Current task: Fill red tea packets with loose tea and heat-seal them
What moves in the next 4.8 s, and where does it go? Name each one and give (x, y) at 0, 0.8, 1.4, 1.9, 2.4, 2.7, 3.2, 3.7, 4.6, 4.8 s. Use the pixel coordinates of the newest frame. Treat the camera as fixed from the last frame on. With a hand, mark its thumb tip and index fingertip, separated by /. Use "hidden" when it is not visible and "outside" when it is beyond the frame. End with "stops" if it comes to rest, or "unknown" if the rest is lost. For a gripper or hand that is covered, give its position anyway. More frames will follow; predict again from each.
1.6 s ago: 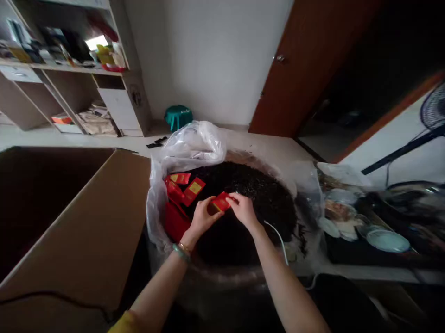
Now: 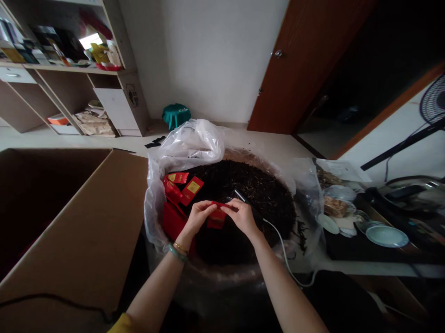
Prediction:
black handheld heat sealer: (244, 201) (244, 201) (244, 201) (244, 201) (240, 202) (236, 195) (227, 209) (222, 210) (238, 205) (236, 207)
left hand: (217, 205)/(217, 206) (225, 217)/(220, 210) (228, 223)/(223, 210) (226, 221)/(222, 215) (223, 214)/(221, 211) (224, 216)/(221, 212) (225, 220)/(223, 215) (221, 210)/(219, 207) (213, 201)/(213, 205) (213, 200)/(213, 206)
right hand: (222, 205)/(222, 210) (225, 207)/(219, 200) (225, 203)/(222, 204) (220, 204)/(219, 208) (242, 209)/(241, 197) (238, 205)/(238, 192) (230, 214)/(224, 205) (225, 215)/(221, 207) (238, 209)/(239, 199) (232, 204)/(231, 200)

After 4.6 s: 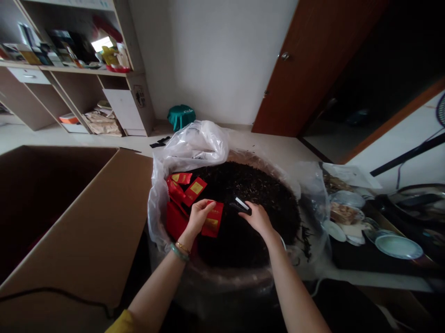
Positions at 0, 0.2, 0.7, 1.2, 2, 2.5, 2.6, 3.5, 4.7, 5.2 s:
red tea packet with gold label: (213, 219) (213, 219) (216, 224) (209, 206) (189, 194) (203, 210) (203, 210) (203, 210) hidden hidden
bunch of filled red tea packets: (188, 187) (188, 187) (188, 187) (188, 187) (188, 187) (188, 187) (188, 187) (186, 186) (114, 198) hidden
left hand: (217, 202)/(216, 206) (217, 202)/(216, 208) (217, 202)/(222, 207) (209, 197)/(208, 197) (200, 203)/(203, 198) (199, 224)/(195, 211) (198, 222)/(193, 210) (196, 201)/(193, 193) (88, 225)/(95, 224) outside
right hand: (241, 211)/(243, 201) (236, 206)/(234, 202) (224, 207)/(223, 211) (239, 199)/(233, 199) (221, 211)/(220, 210) (219, 219)/(217, 220) (218, 221)/(216, 220) (211, 221)/(210, 216) (117, 218)/(134, 203) outside

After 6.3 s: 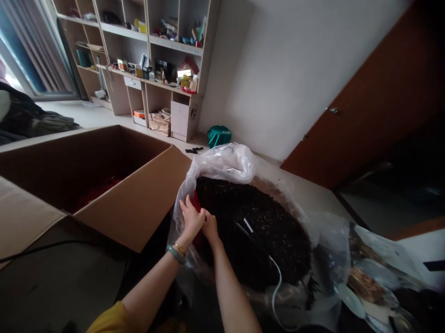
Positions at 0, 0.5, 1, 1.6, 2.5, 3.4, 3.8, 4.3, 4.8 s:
stack of empty red packets: (197, 215) (205, 216) (203, 222) (203, 225) (201, 204) stops
red tea packet with gold label: hidden hidden hidden (222, 207) (234, 231) (235, 231) (229, 232) (232, 234) (237, 232)
left hand: (202, 209)/(189, 195) (208, 207)/(205, 201) (209, 205)/(203, 201) (204, 214)/(205, 203) (231, 227)/(232, 229) (229, 228)/(232, 231) (226, 221)/(226, 224) (228, 222)/(227, 225) (229, 234)/(240, 224)
right hand: (199, 214)/(199, 207) (211, 208)/(208, 214) (209, 210)/(206, 210) (225, 214)/(221, 216) (242, 228)/(249, 215) (236, 230)/(235, 238) (238, 231)/(237, 240) (234, 231)/(229, 231) (240, 229)/(232, 228)

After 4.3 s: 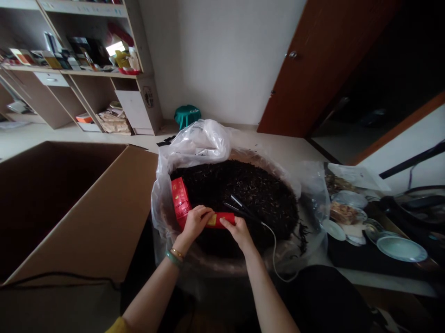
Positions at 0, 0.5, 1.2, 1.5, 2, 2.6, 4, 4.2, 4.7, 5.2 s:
red tea packet with gold label: (220, 220) (224, 216) (222, 215) (221, 217) (219, 214) (214, 206) (209, 204) stops
left hand: (212, 210)/(213, 213) (218, 221)/(225, 207) (218, 219)/(223, 207) (217, 221)/(225, 205) (216, 219)/(222, 206) (214, 211)/(212, 199) (212, 211)/(207, 196) stops
right hand: (220, 218)/(216, 218) (226, 213)/(220, 214) (227, 210)/(219, 211) (224, 209)/(213, 211) (226, 201)/(211, 214) (226, 212)/(226, 199) (216, 202)/(211, 190) (215, 201)/(208, 194) (223, 210)/(217, 206) (223, 215)/(220, 213)

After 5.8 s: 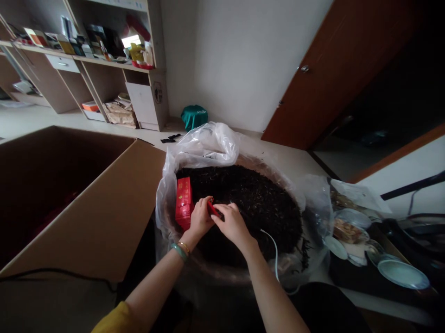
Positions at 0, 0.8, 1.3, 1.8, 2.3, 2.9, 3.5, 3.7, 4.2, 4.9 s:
red tea packet with gold label: (213, 210) (216, 211) (215, 211) (213, 212) (219, 211) (222, 217) (217, 217) stops
left hand: (213, 214)/(213, 198) (221, 216)/(215, 199) (219, 216)/(214, 198) (222, 217)/(219, 208) (221, 210)/(217, 204) (223, 206)/(220, 206) (227, 214)/(223, 211) stops
right hand: (215, 215)/(211, 207) (223, 202)/(220, 191) (221, 207)/(217, 209) (229, 204)/(226, 208) (227, 208)/(225, 199) (228, 206)/(224, 208) (236, 206)/(236, 200) (239, 220)/(238, 205) (237, 220)/(237, 203) (240, 211)/(239, 200)

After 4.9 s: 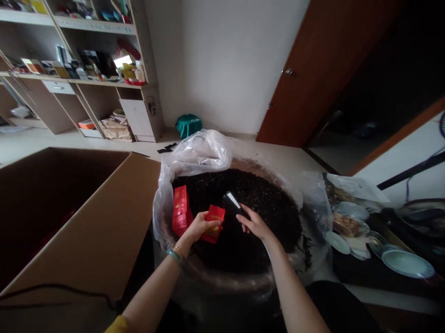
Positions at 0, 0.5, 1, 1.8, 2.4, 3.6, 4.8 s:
black handheld heat sealer: (234, 206) (225, 216) (226, 219) (224, 219) (226, 211) (238, 215) (238, 215)
red tea packet with gold label: (213, 224) (213, 232) (214, 233) (214, 234) (212, 229) (223, 208) (166, 225)
left hand: (223, 223)/(221, 218) (225, 228)/(222, 225) (224, 228)/(222, 224) (221, 220)/(220, 215) (221, 217)/(217, 211) (211, 207)/(216, 208) (188, 202)/(189, 202)
right hand: (236, 215)/(236, 204) (228, 222)/(224, 215) (230, 225)/(226, 218) (229, 226)/(223, 218) (229, 215)/(227, 209) (232, 195)/(234, 199) (224, 213)/(221, 214)

